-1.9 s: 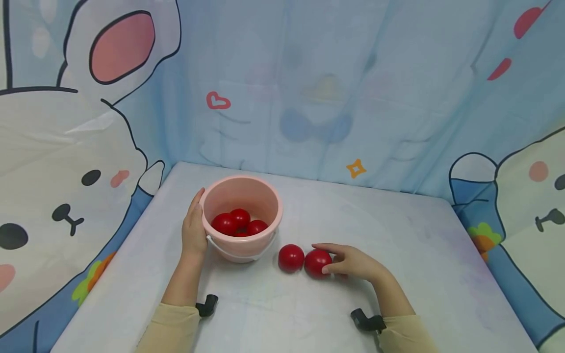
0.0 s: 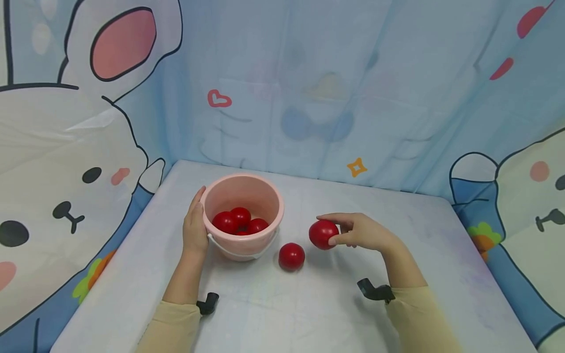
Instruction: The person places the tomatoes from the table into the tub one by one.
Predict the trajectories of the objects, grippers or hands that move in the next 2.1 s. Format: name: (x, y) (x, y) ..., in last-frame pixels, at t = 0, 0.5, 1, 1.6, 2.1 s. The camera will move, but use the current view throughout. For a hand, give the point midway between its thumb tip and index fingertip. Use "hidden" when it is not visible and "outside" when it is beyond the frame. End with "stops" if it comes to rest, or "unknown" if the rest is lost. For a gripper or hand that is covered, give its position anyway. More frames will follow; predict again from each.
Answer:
red tomato: (323, 234) (317, 208) (296, 189) (260, 179) (235, 184)
right hand: (337, 228) (332, 203) (311, 183) (275, 174) (250, 181)

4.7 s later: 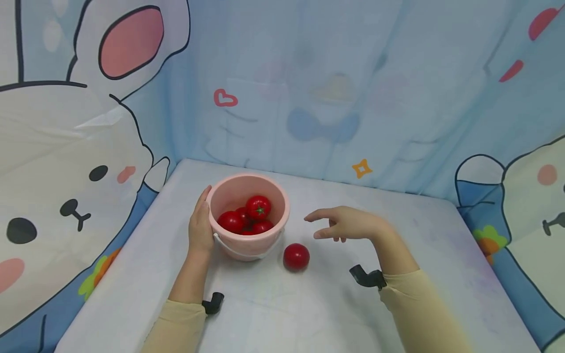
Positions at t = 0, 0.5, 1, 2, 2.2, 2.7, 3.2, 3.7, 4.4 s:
red tomato: (296, 257) (296, 257) (296, 257) (296, 256) (296, 256) (303, 236) (310, 202) (298, 190) (251, 188)
right hand: (323, 229) (320, 244) (316, 250) (313, 253) (313, 252) (321, 232) (329, 199) (317, 187) (272, 185)

